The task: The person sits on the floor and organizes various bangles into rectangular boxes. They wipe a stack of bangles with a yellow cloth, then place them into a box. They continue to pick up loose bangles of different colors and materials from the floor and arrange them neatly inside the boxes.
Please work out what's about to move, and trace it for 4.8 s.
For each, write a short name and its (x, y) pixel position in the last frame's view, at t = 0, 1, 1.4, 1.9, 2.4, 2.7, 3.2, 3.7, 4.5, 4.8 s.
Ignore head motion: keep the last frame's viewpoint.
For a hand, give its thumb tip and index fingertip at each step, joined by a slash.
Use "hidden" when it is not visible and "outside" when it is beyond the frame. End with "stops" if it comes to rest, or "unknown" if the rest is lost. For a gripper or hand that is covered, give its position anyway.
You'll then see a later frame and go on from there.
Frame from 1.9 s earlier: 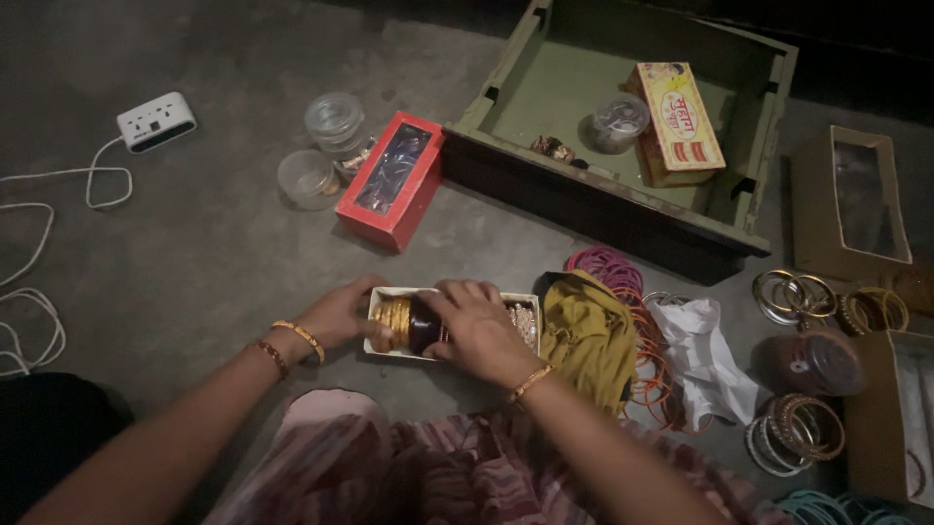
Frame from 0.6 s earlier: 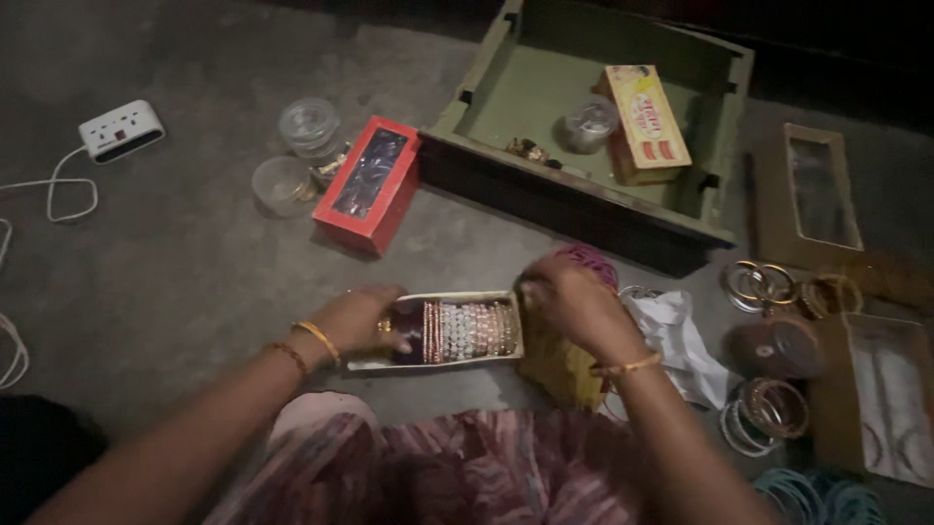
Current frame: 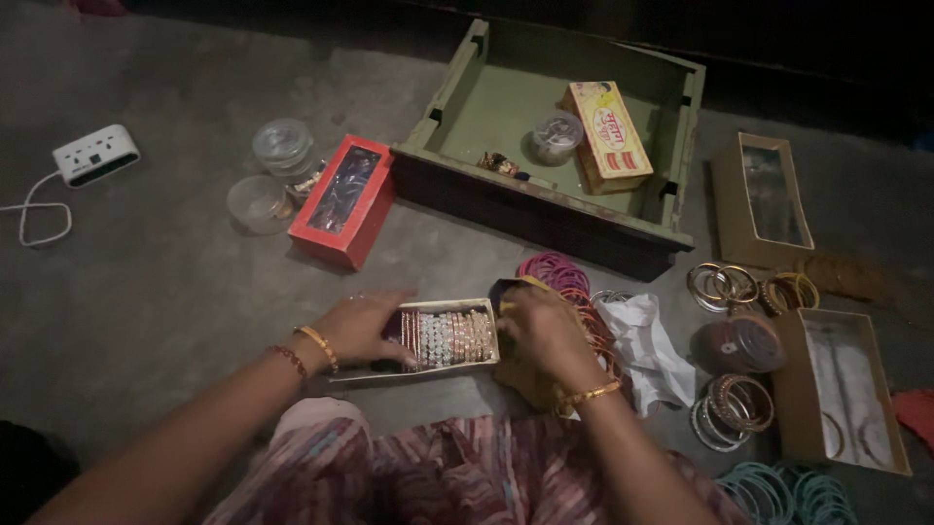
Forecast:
cream box filled with bangles: (416, 340) (409, 302) (422, 309) (452, 320) (432, 318) (447, 275) (473, 203) (498, 132) (489, 121) (489, 121)
yellow printed box lid: (609, 131) (609, 131) (608, 123) (629, 116) (455, 273) (438, 295) (429, 299) (513, 59) (506, 54) (506, 54)
mustard yellow cloth: (528, 357) (531, 372) (550, 342) stops
red box with window: (343, 197) (343, 197) (343, 197) (343, 197) (343, 197) (343, 197) (343, 197) (343, 197) (352, 190) (383, 120)
left hand: (414, 369)/(414, 294) (426, 344)/(396, 259) (447, 318)/(406, 248) (425, 269)/(395, 257) (396, 259)/(407, 276) (428, 298)/(422, 305) (427, 306)/(438, 314) (423, 201)/(411, 170) (364, 233)/(305, 192) (422, 200)/(331, 116)
right hand: (500, 324)/(506, 301) (519, 303)/(517, 291) (605, 159)/(636, 127) (605, 155)/(661, 126) (447, 353)/(486, 280) (425, 391)/(448, 312) (445, 342)/(469, 311) (519, 85)/(514, 94) (350, 218)/(359, 224) (404, 159)/(421, 138)

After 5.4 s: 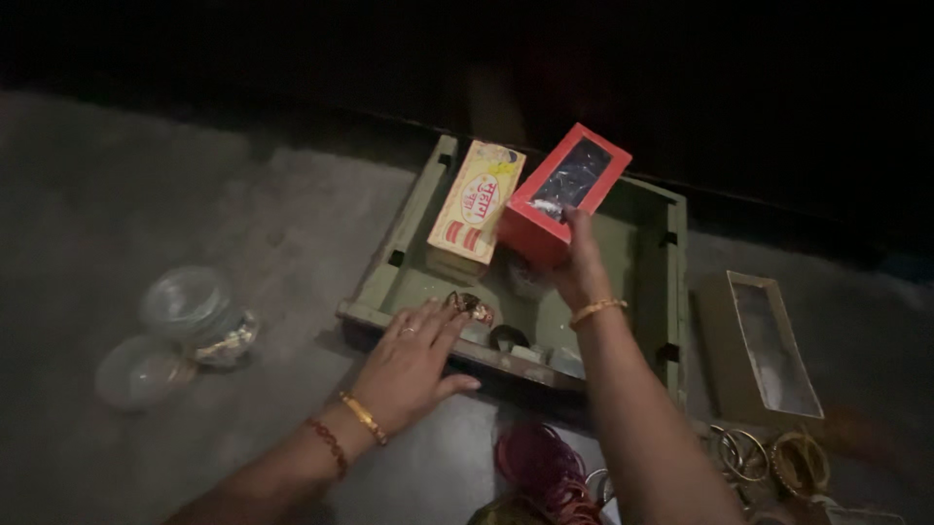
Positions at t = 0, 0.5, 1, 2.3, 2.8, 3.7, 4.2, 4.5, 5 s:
red box with window: (566, 190) (552, 217) (540, 211) (531, 212) stops
translucent round tub: (140, 373) (140, 373) (140, 373) (215, 394) (326, 327) (586, 214) stops
clear round tub with ridged lid: (185, 303) (185, 303) (185, 303) (230, 339) (398, 269) (634, 229) (635, 218) stops
clear tub of black and gold trinkets: (223, 340) (223, 340) (223, 340) (223, 340) (223, 340) (223, 340) (223, 340) (223, 340) (299, 373)
clear tub of silvery trinkets: (528, 277) (528, 277) (528, 277) (528, 277) (528, 277) (528, 277) (522, 311) (611, 263) (621, 257)
left hand: (477, 388)/(463, 316) (473, 382)/(457, 318) (470, 394)/(461, 320) (242, 419)/(194, 360) (336, 358)/(318, 266) (585, 265)/(594, 246) (491, 282)/(505, 264) (403, 284)/(418, 262) (266, 411)/(290, 311)
right hand: (573, 207)/(551, 214) (575, 230)/(562, 236) (542, 220)/(552, 235) (237, 391)/(245, 308) (380, 327)/(428, 272) (609, 264)/(605, 240) (508, 346)/(526, 282) (589, 275)/(627, 241) (334, 398)/(341, 327)

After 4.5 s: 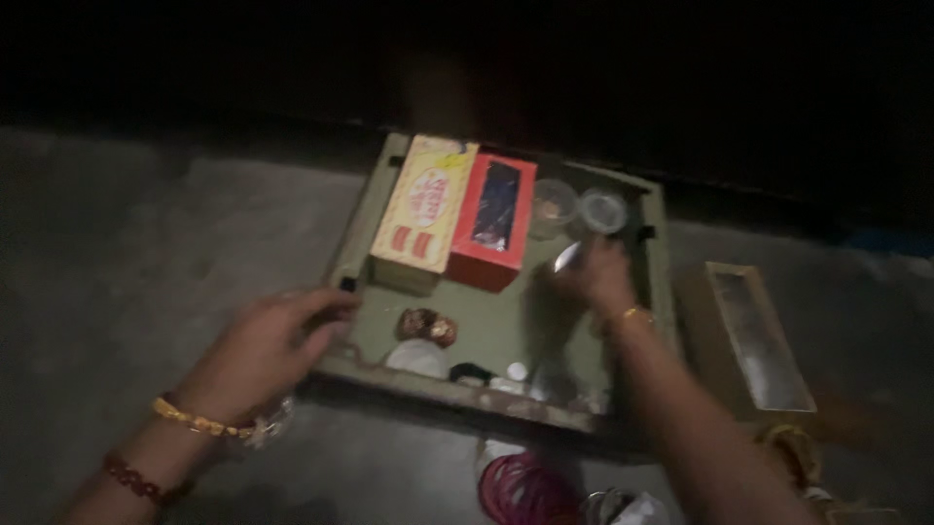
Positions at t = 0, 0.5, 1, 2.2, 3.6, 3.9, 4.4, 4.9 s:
clear tub of black and gold trinkets: (264, 423) (228, 433) (207, 409) (531, 246) stops
round tub with dark red contents: outside outside outside outside (593, 294) (584, 306) stops
tan box with silver lining: (749, 343) (749, 343) (749, 343) (749, 343) (749, 343) (749, 343) (816, 352) outside
left hand: (338, 326)/(354, 294) (194, 484)/(216, 359) (200, 404)/(211, 341) (493, 383)/(504, 373) (538, 390)/(518, 370) (533, 391)/(513, 369) (546, 434)/(536, 366) outside/(473, 518)
right hand: (555, 274)/(591, 235) (264, 474)/(264, 389) (211, 489)/(186, 380) (728, 511)/(743, 477) (581, 285)/(599, 252) (643, 304)/(659, 282) (766, 409)/(779, 402) outside

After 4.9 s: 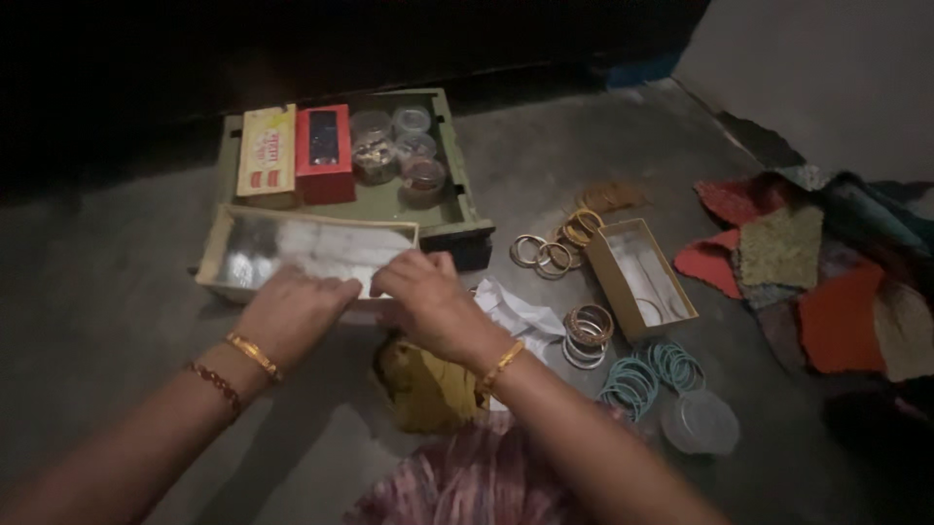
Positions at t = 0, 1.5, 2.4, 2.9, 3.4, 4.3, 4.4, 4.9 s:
tan box with silver lining: (309, 260) (304, 357) (325, 368) (325, 362) (338, 352) (329, 337) (329, 335) (312, 320)
brown cardboard box with window: (641, 277) (641, 277) (641, 277) (641, 277) (641, 277) (686, 275) stops
stack of copper and silver bangles: (587, 334) (585, 348) (423, 328) (362, 382) (359, 385) (355, 371) (354, 370) (340, 349)
left hand: (335, 304)/(345, 295) (283, 402)/(310, 377) (256, 365)/(227, 358) (255, 344)/(238, 339) (286, 315)/(265, 309) (275, 309)/(253, 287) (273, 310)/(247, 286) (259, 311)/(234, 286)
right hand: (385, 314)/(382, 293) (572, 381)/(586, 355) (429, 356)/(421, 335) (385, 397)/(374, 401) (379, 398)/(374, 396) (671, 285)/(675, 281) (680, 286)/(683, 282) (590, 277)/(590, 252)

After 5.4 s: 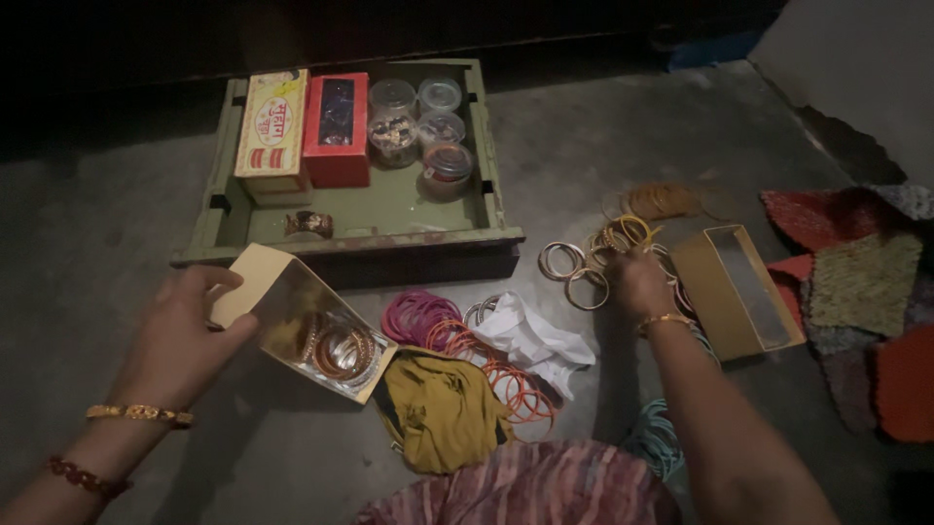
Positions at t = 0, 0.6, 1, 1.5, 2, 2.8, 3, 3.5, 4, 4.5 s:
stack of copper and silver bangles: (339, 351) (343, 352) (337, 355) (334, 354) (338, 353) (329, 370) (330, 371) (334, 361) (343, 356) (351, 351)
bunch of bronze bangles: (607, 257) (613, 264) (599, 275) (612, 278) (616, 283) (324, 349) (327, 344) (329, 337) (313, 344) (334, 339)
left hand: (252, 320)/(229, 281) (255, 323)/(232, 284) (252, 323)/(230, 285) (251, 324)/(226, 283) (254, 319)/(229, 278) (247, 309)/(227, 270) (248, 297)/(237, 260) (256, 295)/(246, 260) (251, 299)/(238, 261) (250, 305)/(241, 263)
right hand: (621, 274)/(605, 255) (603, 294)/(607, 276) (587, 306)/(599, 292) (636, 254)/(639, 255) (609, 303)/(614, 286) (350, 369)/(330, 361) (349, 356)/(327, 353) (356, 354)/(325, 348) (335, 360)/(318, 353) (597, 292)/(596, 282)

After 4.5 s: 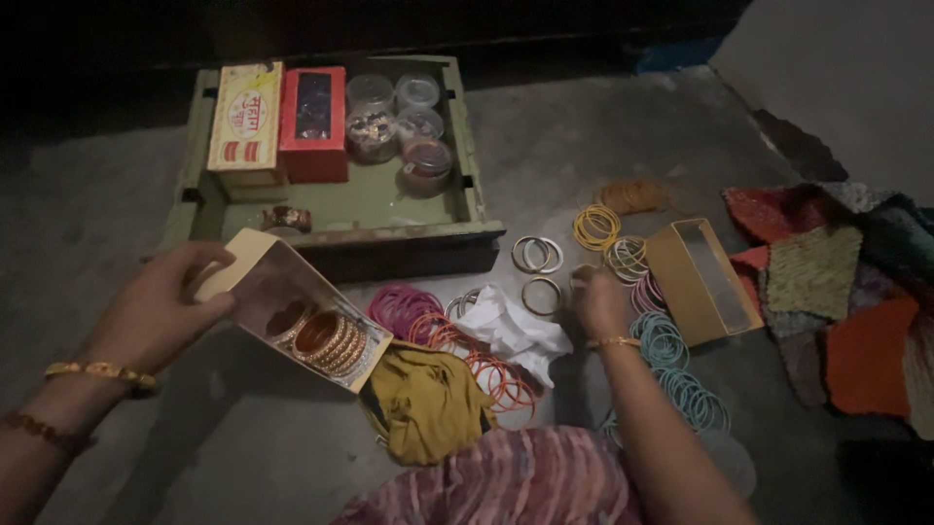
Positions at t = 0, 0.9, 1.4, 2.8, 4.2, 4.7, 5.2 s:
tan box with silver lining: (296, 309) (290, 306) (287, 310) (297, 308) (286, 321) (281, 315) (276, 310)
shiny silver bangle: (541, 255) (555, 271) (311, 318) (310, 327) (310, 336) hidden hidden
silver bangles: (466, 305) (466, 305) (466, 305) (500, 287) (301, 330) hidden hidden
bunch of thin amber bangles: (632, 197) (632, 197) (632, 197) (632, 197) (628, 186) (647, 203) (616, 181)
right hand: (575, 285)/(574, 276) (553, 286)/(558, 273) (351, 342)/(339, 325) (506, 293)/(509, 293) (650, 187)/(658, 187) (694, 214)/(705, 208) (607, 192)/(637, 172)

